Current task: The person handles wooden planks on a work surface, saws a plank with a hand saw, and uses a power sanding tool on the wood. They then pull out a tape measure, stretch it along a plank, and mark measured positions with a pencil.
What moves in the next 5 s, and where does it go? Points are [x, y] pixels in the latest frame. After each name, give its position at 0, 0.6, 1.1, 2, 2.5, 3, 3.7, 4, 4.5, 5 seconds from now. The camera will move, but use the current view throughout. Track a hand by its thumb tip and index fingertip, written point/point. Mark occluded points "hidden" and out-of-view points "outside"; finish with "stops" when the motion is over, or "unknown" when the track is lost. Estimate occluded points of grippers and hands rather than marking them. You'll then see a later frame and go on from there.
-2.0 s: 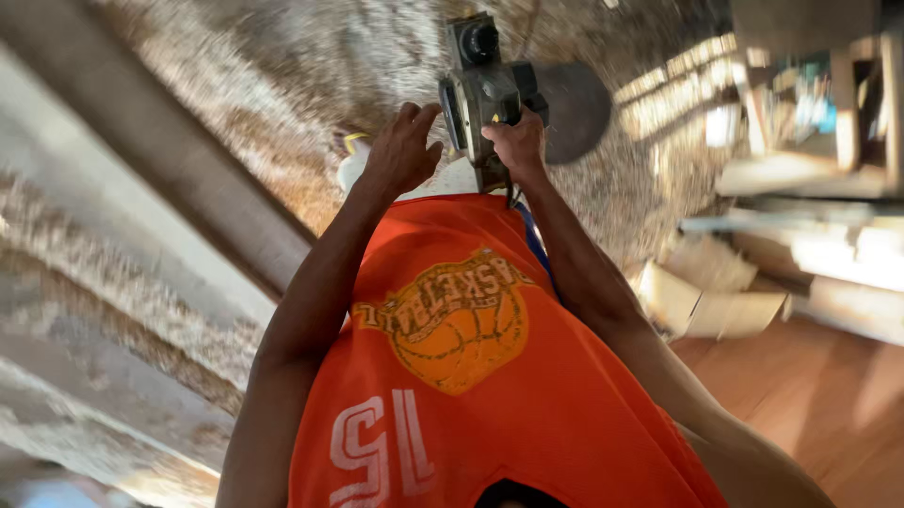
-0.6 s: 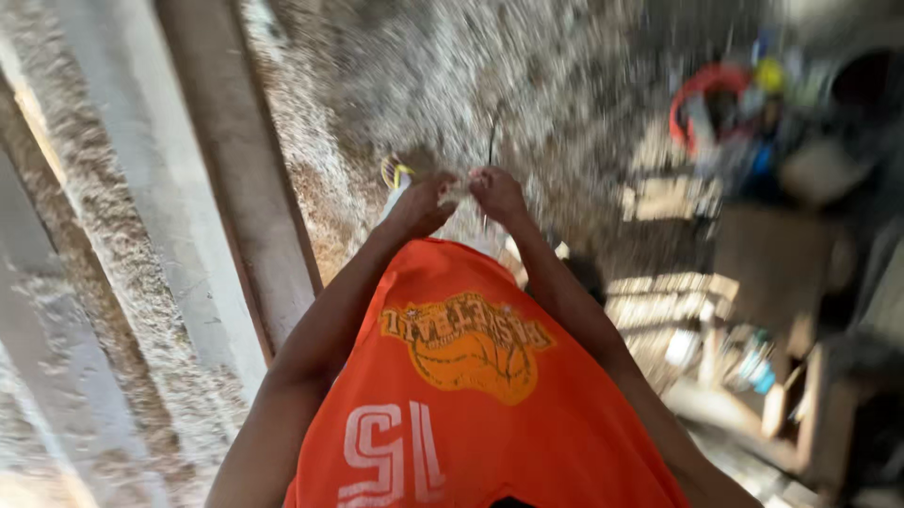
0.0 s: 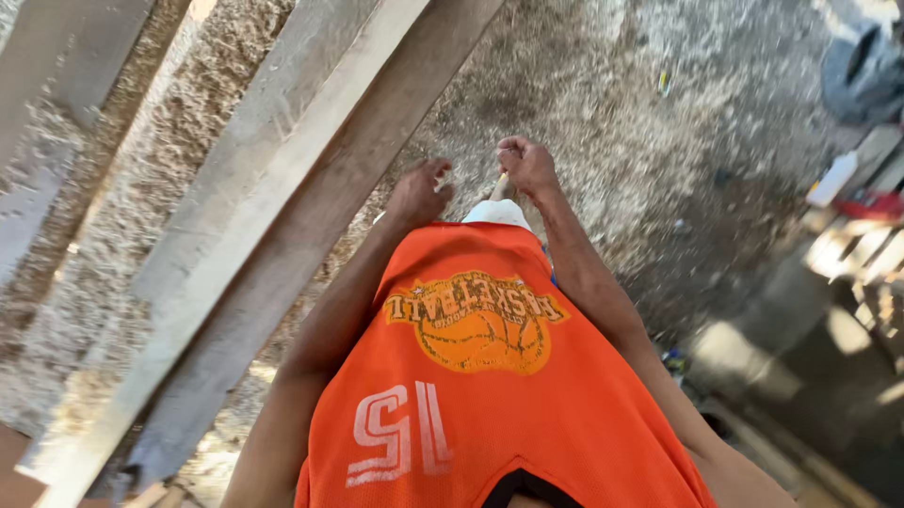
long pale wooden plank: [254, 212] [306, 151] [355, 135] outside outside outside outside outside outside outside
left hand: [450, 188]/[447, 166] [435, 53]/outside [474, 28]/outside outside outside outside outside outside outside outside
right hand: [496, 147]/[496, 143] outside outside outside outside outside outside outside outside outside

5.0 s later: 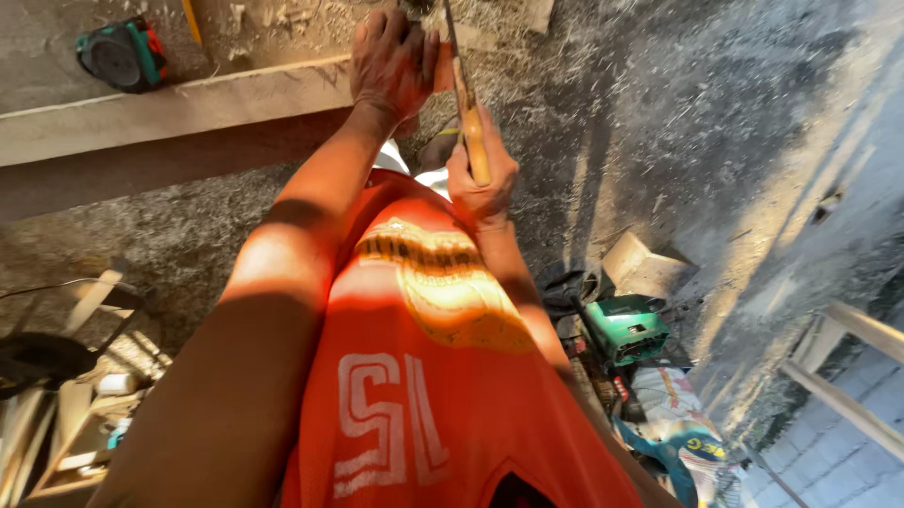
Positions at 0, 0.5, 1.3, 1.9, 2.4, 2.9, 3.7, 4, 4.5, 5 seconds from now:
long pale wooden plank: [229, 102] [224, 102] [230, 102] [231, 103] [236, 103] [230, 105] [192, 109] [188, 109] [192, 109] [198, 110]
hand saw with wooden handle: [459, 68] [457, 65] [481, 198] [468, 114] [470, 129] [472, 151] [477, 129] [468, 81] [469, 95] [470, 107]
left hand: [433, 36]/[419, 44] [431, 38]/[417, 44] [433, 36]/[416, 48] [436, 41]/[418, 52] [437, 44]/[419, 55] [440, 47]/[424, 53] [443, 45]/[427, 51] [444, 47]/[430, 50] [447, 51]/[437, 46] [444, 45]/[428, 53]
right hand: [468, 153]/[480, 114] [468, 150]/[476, 113] [493, 268]/[499, 227] [474, 185]/[481, 147] [477, 200]/[484, 162] [478, 212]/[485, 178] [485, 222]/[486, 200] [473, 166]/[474, 131] [469, 181]/[480, 144] [477, 190]/[483, 147]

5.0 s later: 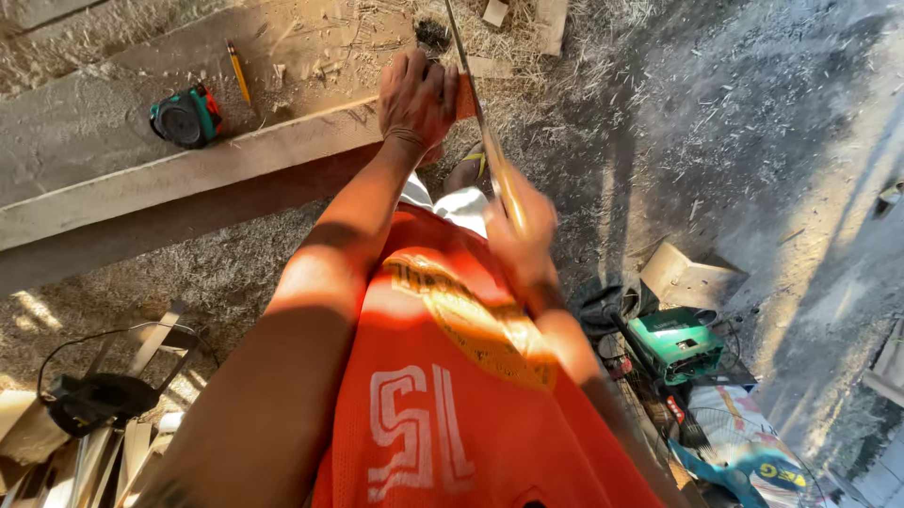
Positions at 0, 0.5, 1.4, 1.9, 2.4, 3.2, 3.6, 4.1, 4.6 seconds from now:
long pale wooden plank: [240, 159] [235, 166] [240, 144] [218, 144] stops
hand saw with wooden handle: [482, 121] [491, 160] [527, 111] [299, 165] [59, 115] [47, 130] stops
teal and black tape measure: [186, 119] [186, 119] [186, 119] [186, 119] [186, 119] [227, 115] [369, 142] [291, 137] [268, 134]
yellow pencil: [239, 75] [239, 75] [239, 75] [239, 75] [264, 63] [344, 114] [434, 134] [521, 87] [498, 88]
left hand: [454, 71]/[441, 81] [454, 76]/[438, 89] [446, 64]/[437, 68] [325, 156]/[337, 152] [60, 113]/[62, 91] [287, 108]/[255, 73] [396, 146]/[378, 117] [339, 116]/[302, 127] [316, 112]/[270, 102]
right hand: [496, 200]/[498, 158] [504, 225]/[506, 182] [532, 194]/[548, 148] [398, 223]/[344, 208] [277, 61]/[289, 36] [342, 115]/[338, 100] [411, 143]/[410, 128] [478, 60]/[487, 50] [470, 53]/[482, 65]

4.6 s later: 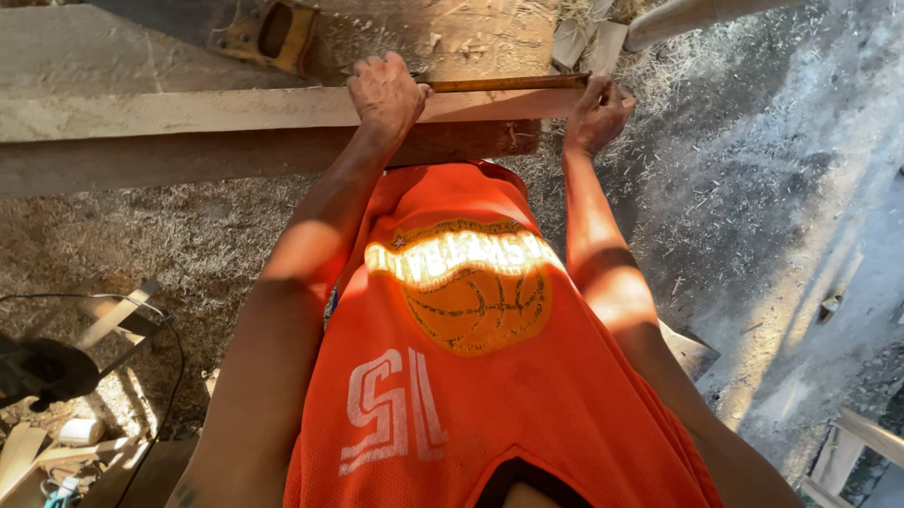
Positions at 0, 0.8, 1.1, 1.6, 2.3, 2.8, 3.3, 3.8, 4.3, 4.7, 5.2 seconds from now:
hand saw with wooden handle: [212, 21] [212, 21] [212, 21] [212, 21] [212, 21] [212, 21] [212, 21] [212, 21] [212, 21] [212, 23] outside
teal and black tape measure: [398, 89] [338, 87] [339, 87] [340, 85] [337, 86] [338, 85] [338, 65] [294, 47] [300, 103] [276, 103] [274, 17]
yellow pencil: [610, 96] [405, 110] [399, 109] [395, 114] [393, 111] [401, 111] [410, 80] [378, 39] stops
left hand: [431, 90]/[391, 72] [378, 94]/[345, 79] [369, 91]/[347, 82] [365, 88]/[346, 85] [373, 91]/[344, 85] [369, 90]/[344, 85] [386, 62]/[357, 77] [319, 36]/[304, 42] [327, 85]/[326, 93] [298, 84]/[293, 97] [325, 21]/outside
right hand: [593, 63]/[593, 78] [398, 108]/[404, 105] [390, 102]/[397, 102] [388, 101]/[396, 99] [389, 100]/[396, 101] [394, 105]/[403, 106] [404, 88]/[412, 87] [408, 29]/[406, 33] [333, 63]/[301, 42] [297, 62]/[288, 51] [401, 57]/[409, 46]

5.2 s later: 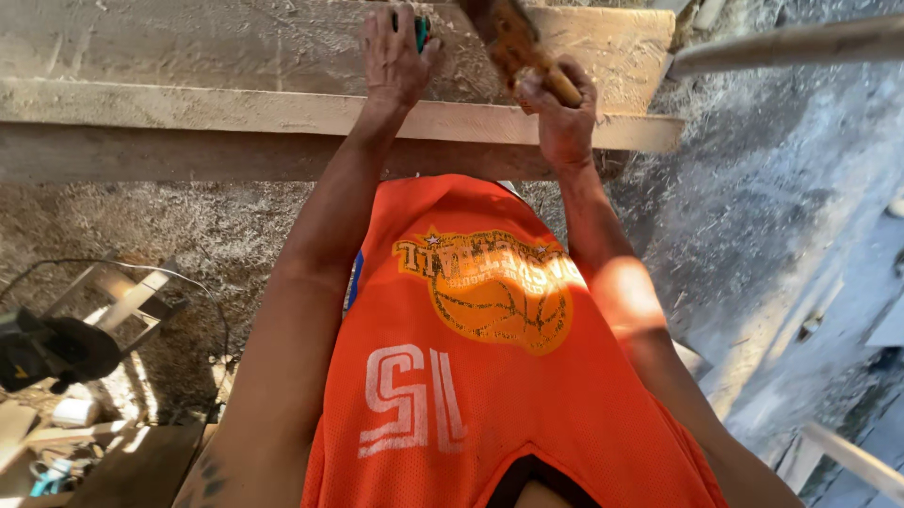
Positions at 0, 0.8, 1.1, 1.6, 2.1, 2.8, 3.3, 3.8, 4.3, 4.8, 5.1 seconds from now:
long pale wooden plank: [339, 114] [486, 139] [578, 149] [593, 145] [598, 140] stops
hand saw with wooden handle: [494, 25] [724, 165] [751, 193] [713, 173] [703, 175] [709, 198] [692, 181] [692, 176] [673, 182] [678, 184] [690, 161]
teal and black tape measure: [410, 31] [409, 50] stops
left hand: [439, 34]/outside [503, 132]/[516, 113] [584, 134]/[601, 112] [639, 113]/[608, 106] [635, 125]/[607, 117] [639, 128]/[613, 121] [636, 130]/[611, 126] [628, 122]/[612, 125] stops
right hand: [531, 84]/[541, 75] [704, 201]/[702, 199] [723, 235]/[727, 208] [693, 225]/[693, 203] [683, 229]/[683, 208] [688, 265]/[695, 242] [673, 252]/[680, 228] [673, 240]/[679, 221] [654, 253]/[663, 234] [662, 238]/[672, 218] [665, 214]/[675, 196]

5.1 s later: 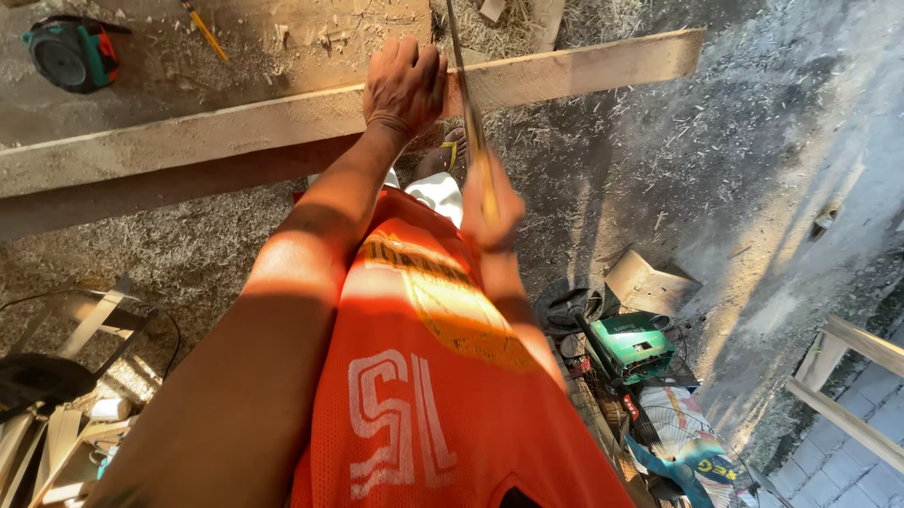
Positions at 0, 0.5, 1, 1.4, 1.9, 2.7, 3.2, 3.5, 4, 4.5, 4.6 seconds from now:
long pale wooden plank: [350, 110] [350, 110] [349, 111] [350, 115] [351, 116] [350, 115] [347, 118] [334, 122] stops
hand saw with wooden handle: [470, 116] [469, 117] [470, 135] [488, 226] [490, 228] [460, 74] [458, 75] [483, 210] [482, 221] [484, 229] [461, 117]
left hand: [444, 62]/[429, 65] [443, 65]/[431, 67] [443, 63]/[429, 69] [442, 67]/[428, 72] [444, 69]/[430, 72] [444, 83]/[436, 67] [442, 73]/[428, 63] [439, 74]/[426, 75] [439, 77]/[426, 79] [439, 75]/[428, 73] [436, 83]/[423, 87]
right hand: [476, 182]/[489, 154] [475, 181]/[479, 163] [474, 191]/[477, 186] [486, 261]/[489, 248] [481, 254]/[489, 230] [459, 124]/[459, 130] [456, 135]/[456, 133] [487, 263]/[485, 252] [483, 273]/[481, 260] [472, 273]/[474, 263] [460, 176]/[464, 169]

